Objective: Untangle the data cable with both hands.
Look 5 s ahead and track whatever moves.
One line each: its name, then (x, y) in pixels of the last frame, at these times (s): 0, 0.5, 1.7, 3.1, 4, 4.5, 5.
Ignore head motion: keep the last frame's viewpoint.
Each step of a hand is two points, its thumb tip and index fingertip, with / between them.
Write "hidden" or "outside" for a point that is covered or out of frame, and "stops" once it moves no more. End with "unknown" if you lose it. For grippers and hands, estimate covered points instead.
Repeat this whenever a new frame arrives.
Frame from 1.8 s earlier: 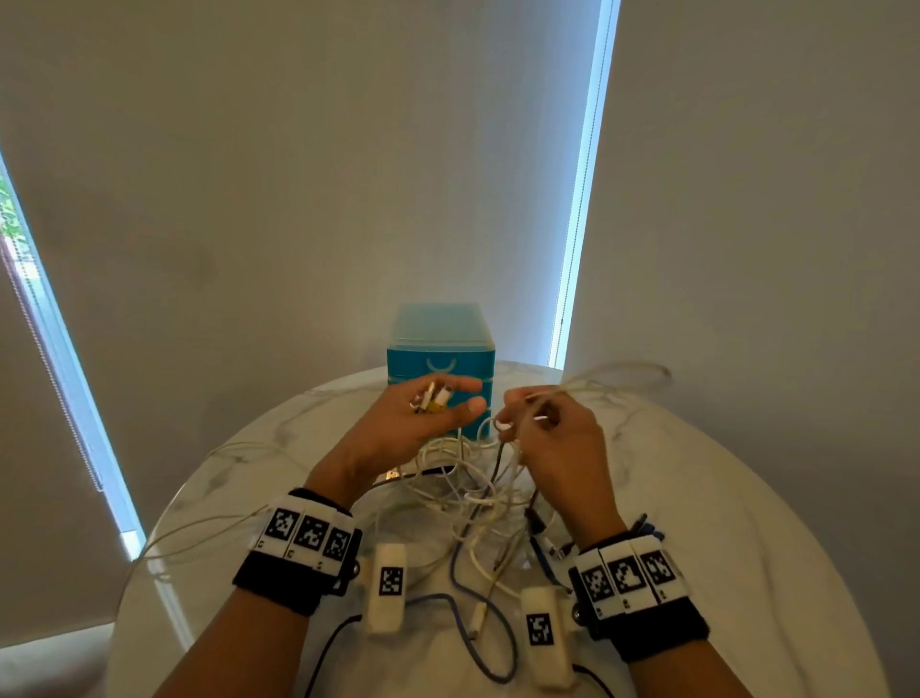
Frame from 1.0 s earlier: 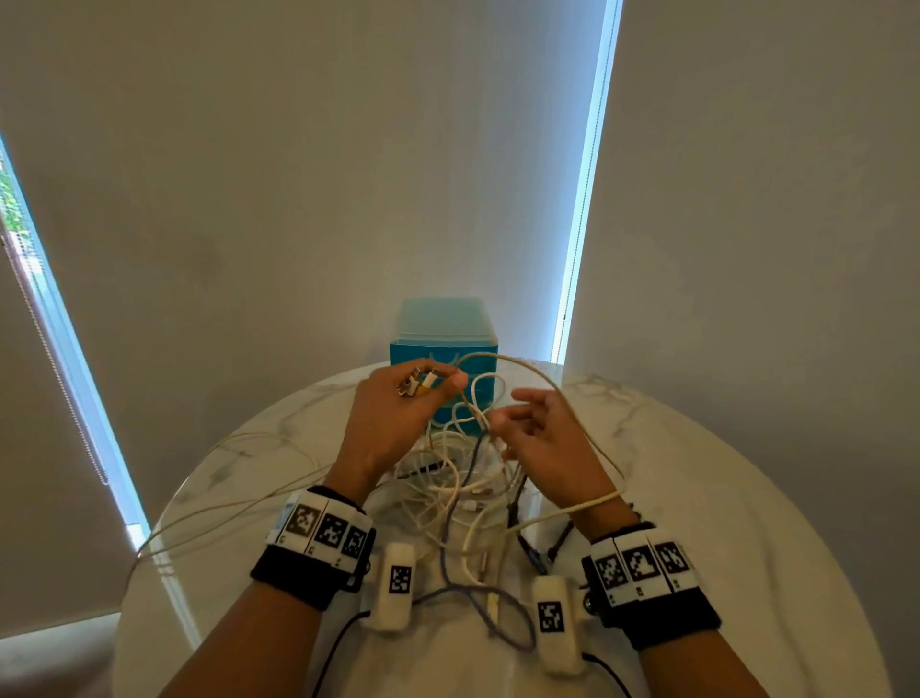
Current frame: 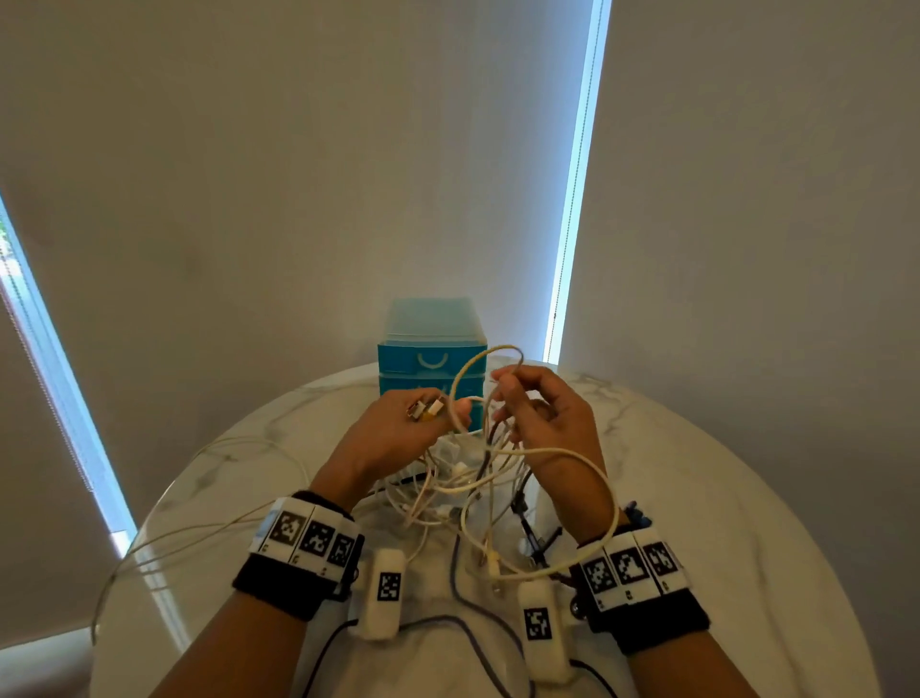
tangle of data cables: (467, 468) (455, 466) (438, 463) (440, 473) (396, 456) (454, 461) (418, 485)
bunch of white cables with plugs: (425, 409) (426, 398) (377, 376) (425, 396) (380, 378) (142, 326) (196, 312)
left hand: (467, 397)/(464, 422) (476, 399)/(470, 372) (417, 357)/(411, 367) (478, 405)/(483, 379) (429, 358)/(436, 359) (153, 295)/(176, 304) (175, 300)/(217, 293)
right hand: (509, 375)/(500, 372) (510, 368)/(501, 365) (477, 425)/(508, 400) (506, 381)/(493, 382) (488, 318)/(484, 312) (630, 278)/(661, 270) (453, 360)/(431, 359)

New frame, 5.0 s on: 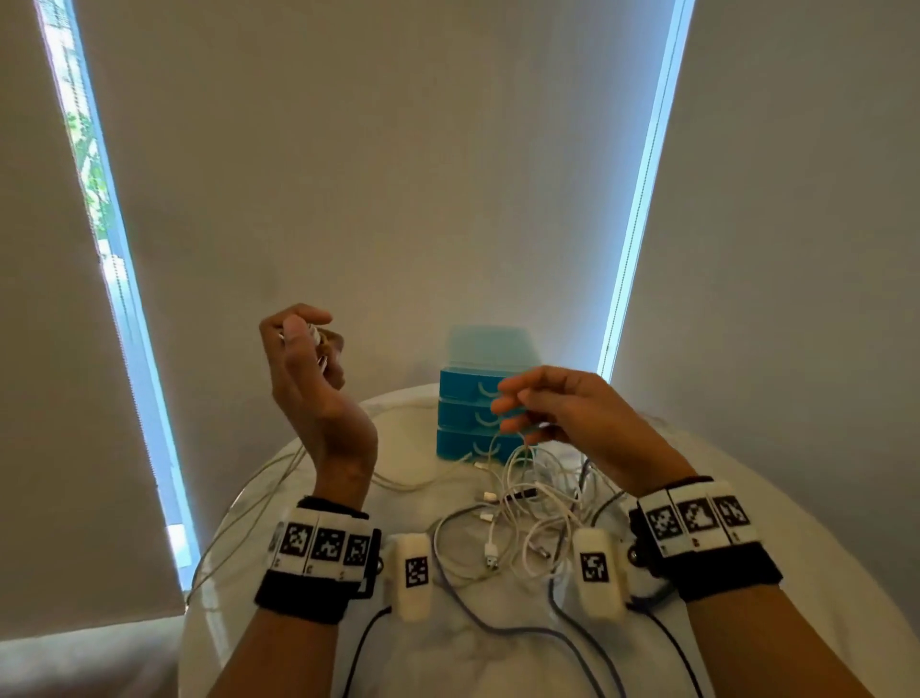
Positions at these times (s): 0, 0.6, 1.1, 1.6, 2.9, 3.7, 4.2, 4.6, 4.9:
tangle of data cables: (529, 507) (529, 507) (461, 549) (514, 546) (555, 523) (568, 530) (571, 521) (562, 531) (564, 532)
bunch of white cables with plugs: (306, 340) (406, 331) (333, 308) (432, 348) (491, 429) (460, 411) (448, 437) (471, 438) (477, 427)
left hand: (292, 329)/(324, 323) (425, 340)/(430, 318) (352, 310)/(364, 293) (440, 356)/(455, 346) (537, 431)/(536, 432) (491, 395)/(487, 381) (473, 433)/(474, 463) (500, 451)/(499, 436) (522, 422)/(511, 401)
right hand: (525, 394)/(503, 392) (479, 495)/(458, 455) (430, 323)/(423, 321) (473, 479)/(467, 478) (594, 424)/(579, 405) (586, 440)/(589, 408) (663, 433)/(697, 389) (583, 465)/(577, 434) (592, 449)/(589, 426)

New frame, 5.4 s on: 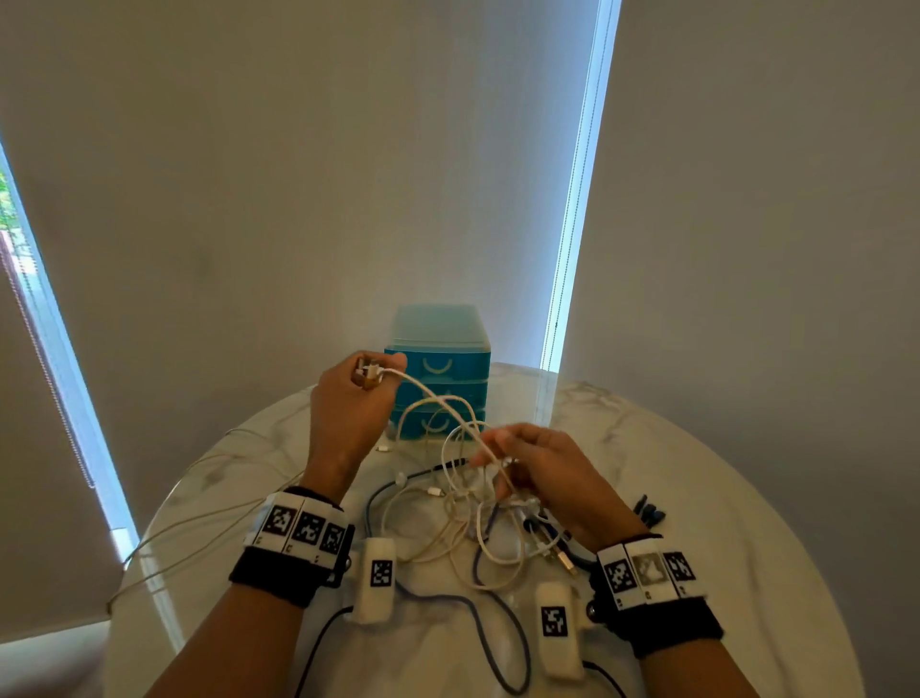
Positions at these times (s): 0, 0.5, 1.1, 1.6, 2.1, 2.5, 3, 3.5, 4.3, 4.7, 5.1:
tangle of data cables: (467, 496) (469, 506) (456, 504) (451, 520) (478, 491) (477, 493) (472, 498) (478, 493) (477, 498) (485, 502) (460, 482)
bunch of white cables with plugs: (368, 371) (433, 392) (389, 366) (430, 380) (346, 343) (425, 394) (428, 387) (339, 354) (453, 414) (462, 410) (383, 366)
left hand: (398, 354)/(398, 370) (466, 392)/(454, 406) (362, 328)/(409, 348) (421, 344)/(449, 367) (322, 307)/(364, 332) (472, 397)/(472, 388) (470, 386)/(470, 389) (367, 334)/(372, 329) (492, 408)/(500, 437) (508, 414)/(507, 428) (422, 348)/(443, 356)
right hand: (502, 437)/(483, 443) (490, 402)/(461, 440) (462, 427)/(446, 430) (426, 469)/(421, 477) (542, 403)/(548, 405) (519, 386)/(511, 360) (472, 441)/(482, 426) (558, 413)/(548, 404) (517, 426)/(537, 358) (532, 419)/(551, 368) (514, 388)/(505, 410)

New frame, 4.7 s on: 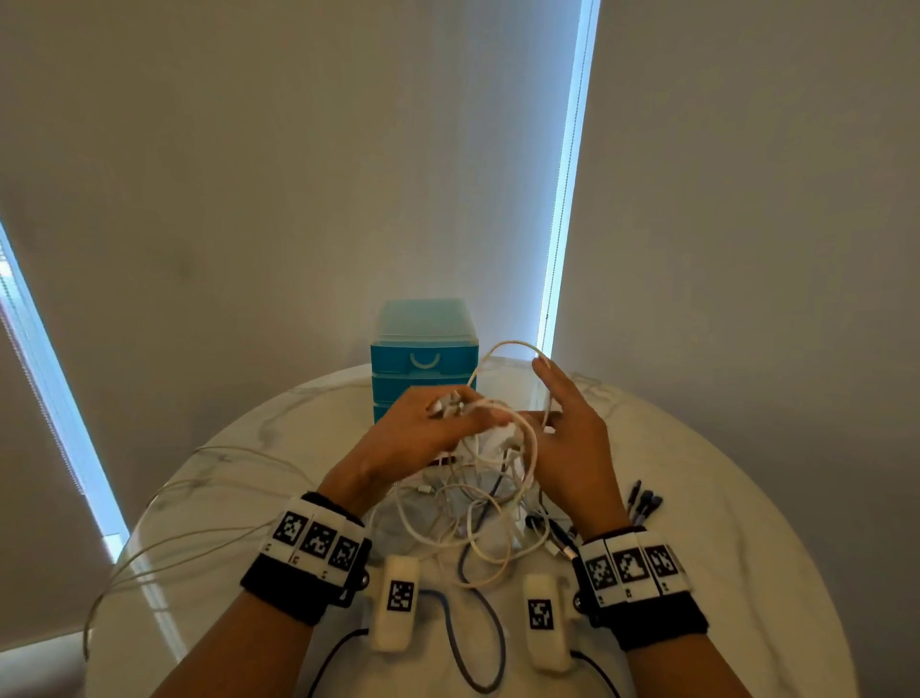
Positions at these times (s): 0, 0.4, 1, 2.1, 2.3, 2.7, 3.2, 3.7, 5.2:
tangle of data cables: (474, 496) (448, 478) (432, 477) (442, 498) (442, 498) (432, 515) (446, 495) (454, 528) (457, 511)
bunch of white cables with plugs: (447, 404) (365, 362) (360, 360) (351, 363) (375, 378) (353, 375) (376, 369) (391, 370) (421, 418)
left hand: (494, 407)/(494, 421) (405, 343)/(427, 350) (402, 343)/(406, 342) (380, 325)/(387, 370) (369, 335)/(382, 382) (336, 361)/(366, 370) (346, 319)/(400, 357) (400, 346)/(419, 375) (474, 435)/(463, 445)
right hand: (520, 412)/(537, 359) (500, 381)/(492, 403) (595, 302)/(573, 297) (507, 393)/(489, 389) (481, 409)/(467, 413) (401, 436)/(388, 430) (455, 403)/(461, 390) (416, 458)/(429, 443) (481, 437)/(488, 391)

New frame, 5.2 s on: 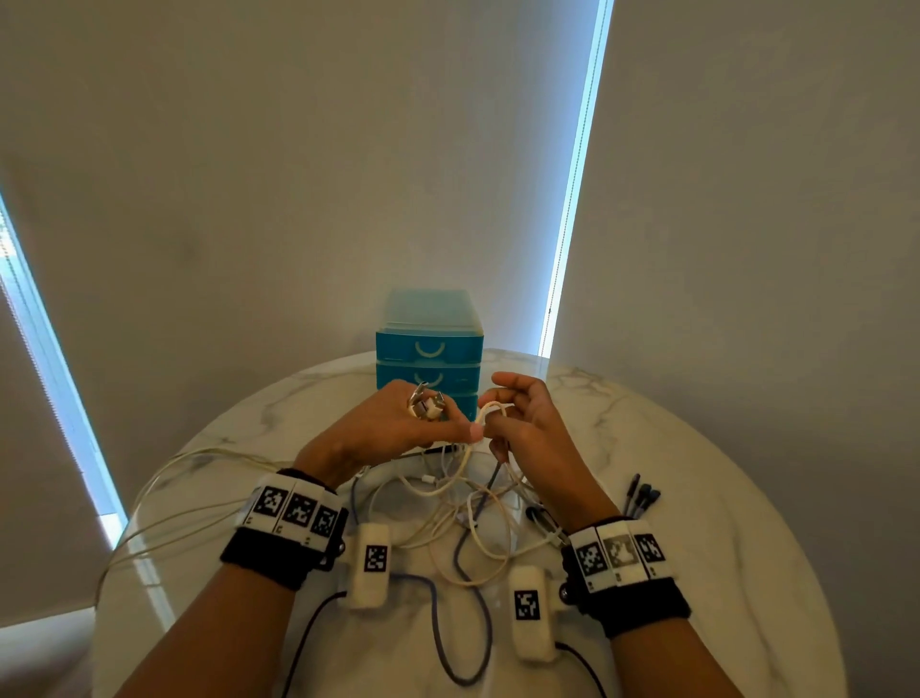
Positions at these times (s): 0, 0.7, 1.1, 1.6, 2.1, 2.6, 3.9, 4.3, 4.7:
tangle of data cables: (460, 496) (454, 478) (450, 465) (442, 459) (459, 463) (476, 468) (449, 445) (439, 452) (441, 460)
bunch of white cables with plugs: (427, 404) (417, 389) (399, 369) (375, 360) (365, 362) (309, 360) (399, 365) (355, 347) (337, 345)
left hand: (479, 423)/(468, 432) (471, 388)/(468, 404) (446, 365)/(444, 378) (422, 336)/(423, 343) (409, 331)/(410, 337) (347, 321)/(347, 336) (450, 358)/(446, 359) (409, 324)/(410, 333) (389, 317)/(389, 337)
right hand: (485, 425)/(493, 380) (522, 376)/(512, 384) (492, 398)/(487, 406) (471, 442)/(472, 440) (525, 418)/(525, 410) (569, 429)/(547, 406) (496, 308)/(482, 324) (463, 428)/(482, 408) (487, 378)/(480, 387)

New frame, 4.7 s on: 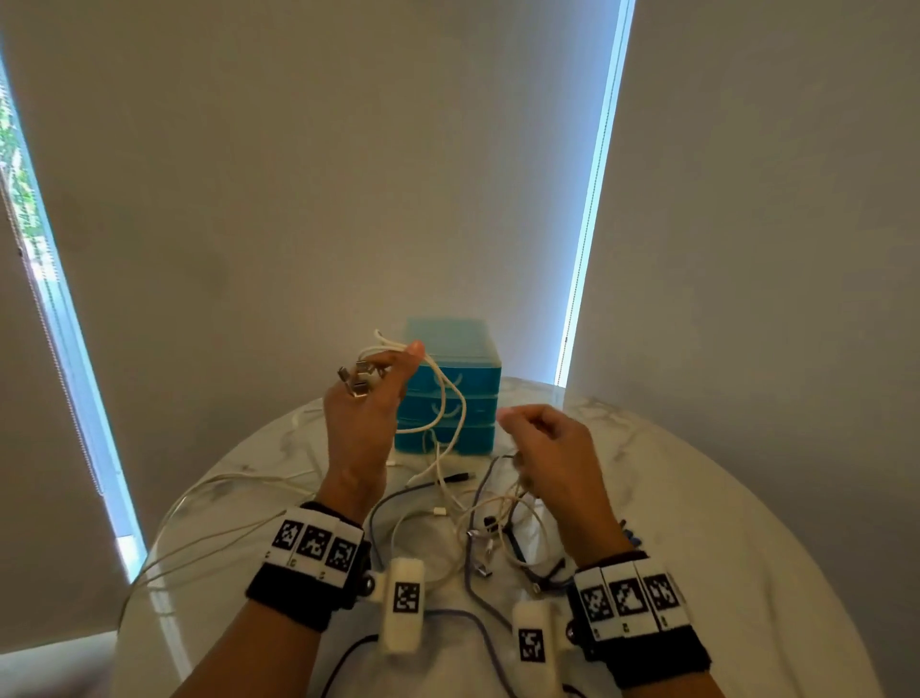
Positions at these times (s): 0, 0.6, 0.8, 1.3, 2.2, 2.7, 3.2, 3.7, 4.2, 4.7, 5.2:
tangle of data cables: (460, 496) (457, 488) (456, 492) (435, 525) (457, 526) (457, 526) (447, 546) (468, 499) (483, 505) (476, 504) (488, 505)
bunch of white cables with plugs: (359, 379) (406, 389) (389, 389) (326, 375) (416, 413) (363, 366) (370, 392) (391, 411) (407, 411) (395, 401) (420, 418)
left hand: (411, 351)/(410, 371) (464, 385)/(462, 392) (439, 382)/(437, 397) (348, 363)/(359, 373) (393, 344)/(447, 418) (382, 339)/(385, 359) (393, 351)/(396, 410) (435, 393)/(420, 432) (453, 406)/(458, 395) (442, 395)/(437, 410) (469, 404)/(471, 415)
right hand: (506, 412)/(499, 421) (493, 397)/(472, 418) (552, 388)/(540, 390) (428, 283)/(415, 284) (496, 411)/(485, 400) (481, 458)/(470, 451) (413, 500)/(411, 498) (521, 411)/(507, 392) (504, 438)/(490, 421) (479, 436)/(480, 427) (517, 406)/(498, 421)

